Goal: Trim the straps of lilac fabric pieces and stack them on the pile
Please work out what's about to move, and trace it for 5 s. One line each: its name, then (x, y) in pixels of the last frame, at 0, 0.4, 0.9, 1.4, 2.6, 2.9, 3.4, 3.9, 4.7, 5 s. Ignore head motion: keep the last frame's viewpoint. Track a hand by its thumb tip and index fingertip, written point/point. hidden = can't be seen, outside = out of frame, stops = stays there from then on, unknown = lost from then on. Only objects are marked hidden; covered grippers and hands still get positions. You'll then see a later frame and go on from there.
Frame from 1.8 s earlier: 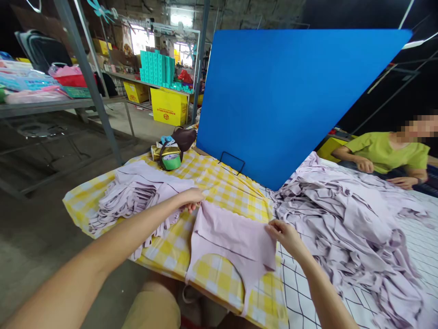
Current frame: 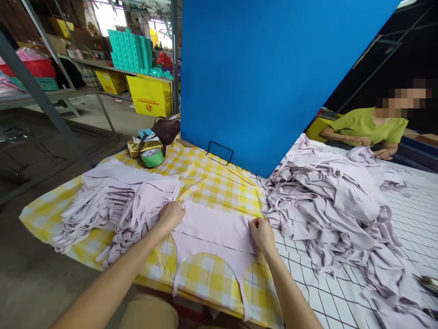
lilac fabric piece with straps: (216, 233) (220, 223) (220, 223) (220, 223) (220, 223) (220, 224) (219, 223) (219, 224) (223, 227) (223, 225)
left hand: (183, 210)/(181, 213) (188, 197)/(189, 196) (189, 228)/(191, 212) (198, 219)/(198, 203) (240, 269)/(245, 249) (241, 270)/(245, 250) (241, 270)/(245, 250) (241, 270)/(245, 250) outside/(265, 326) (255, 320)/(254, 315)
right hand: (251, 222)/(252, 227) (259, 213)/(259, 209) (252, 232)/(252, 219) (250, 233)/(250, 220) unknown

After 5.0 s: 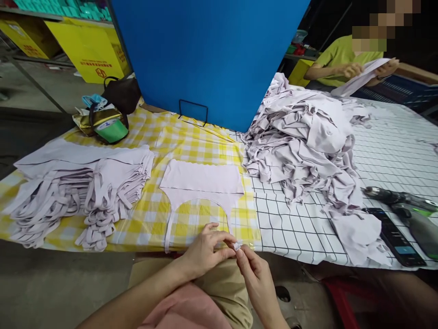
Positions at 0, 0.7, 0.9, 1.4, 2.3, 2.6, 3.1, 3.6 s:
left hand: (237, 250)/(237, 247) (228, 239)/(231, 248) (229, 240)/(226, 248) (222, 239)/(221, 246) (217, 192)/(217, 194) (218, 188)/(220, 190) stops
right hand: (237, 250)/(232, 261) (235, 250)/(233, 262) (233, 250)/(233, 266) (232, 250)/(232, 243) (228, 190)/(225, 195) (229, 189)/(226, 195) (230, 189)/(227, 194) (225, 187)/(224, 190)

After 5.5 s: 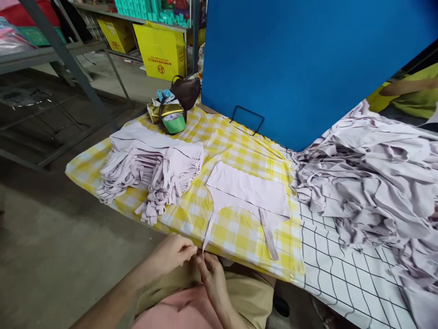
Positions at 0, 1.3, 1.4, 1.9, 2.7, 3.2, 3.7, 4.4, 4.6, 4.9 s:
left hand: (197, 248)/(191, 264) (221, 232)/(218, 247) (221, 229)/(218, 245) (226, 224)/(219, 241) (221, 227)/(217, 241) (224, 227)/(219, 243) (224, 228)/(223, 239) (223, 235)/(221, 248) (230, 233)/(220, 247) (228, 225)/(222, 240)
right hand: (198, 254)/(193, 264) (231, 232)/(225, 227) (226, 235)/(219, 229) (225, 232)/(216, 220) (222, 227)/(215, 221) (224, 227)/(219, 226) (222, 226)/(217, 227) (227, 227)/(220, 232) (227, 227)/(221, 232) (233, 232)/(225, 228)

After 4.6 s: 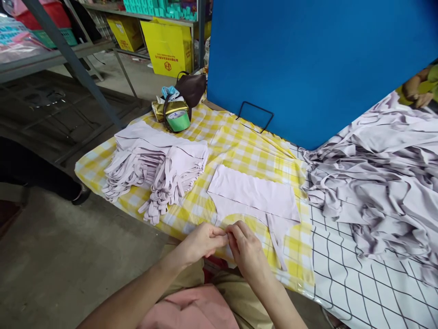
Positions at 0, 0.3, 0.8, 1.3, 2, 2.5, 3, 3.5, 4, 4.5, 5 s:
left hand: (233, 238)/(222, 251) (231, 229)/(225, 244) (234, 226)/(231, 245) (234, 196)/(236, 198) (238, 195)/(238, 195) (236, 193)/(235, 196) (237, 194)/(236, 195) (226, 195)/(236, 196) (229, 207)/(239, 193) (244, 209)/(255, 196) (253, 198)/(263, 185)
right hand: (230, 231)/(224, 235) (236, 236)/(228, 232) (237, 233)/(228, 225) (248, 216)/(239, 210) (246, 194)/(240, 194) (244, 194)/(236, 191) (242, 194)/(239, 193) (230, 239)/(227, 233) (227, 254)/(226, 239) (276, 267)/(276, 255) (306, 265)/(301, 252)

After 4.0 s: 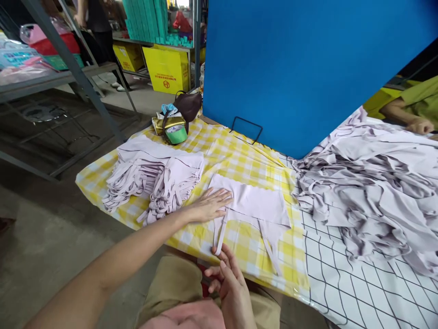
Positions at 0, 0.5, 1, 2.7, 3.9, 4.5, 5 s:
lilac fabric piece with straps: (248, 205) (249, 204) (252, 205) (246, 204) (166, 161) (160, 156) (160, 156)
left hand: (225, 214)/(234, 200) (239, 215)/(249, 202) (247, 205)/(256, 192) (215, 181)/(215, 180) (135, 132)/(139, 134) unknown
right hand: (223, 258)/(223, 245) (270, 270)/(271, 259) (299, 268)/(295, 256) (283, 205)/(285, 204) (193, 149)/(196, 157) (270, 179)/(274, 169) (368, 210)/(357, 210)

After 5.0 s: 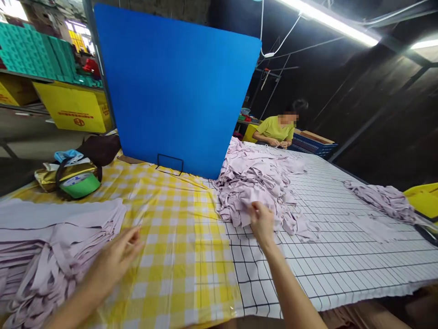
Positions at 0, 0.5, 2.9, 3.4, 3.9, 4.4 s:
lilac fabric piece with straps: (252, 201) (177, 261) (174, 293) (185, 272) (186, 256) (179, 250)
left hand: (146, 240)/(147, 229) (148, 253)/(148, 240) (94, 277)/(114, 270) (141, 246)/(144, 242) (138, 235)/(139, 237) (129, 256)/(139, 241)
right hand: (250, 207)/(246, 209) (167, 283)/(161, 282) unknown

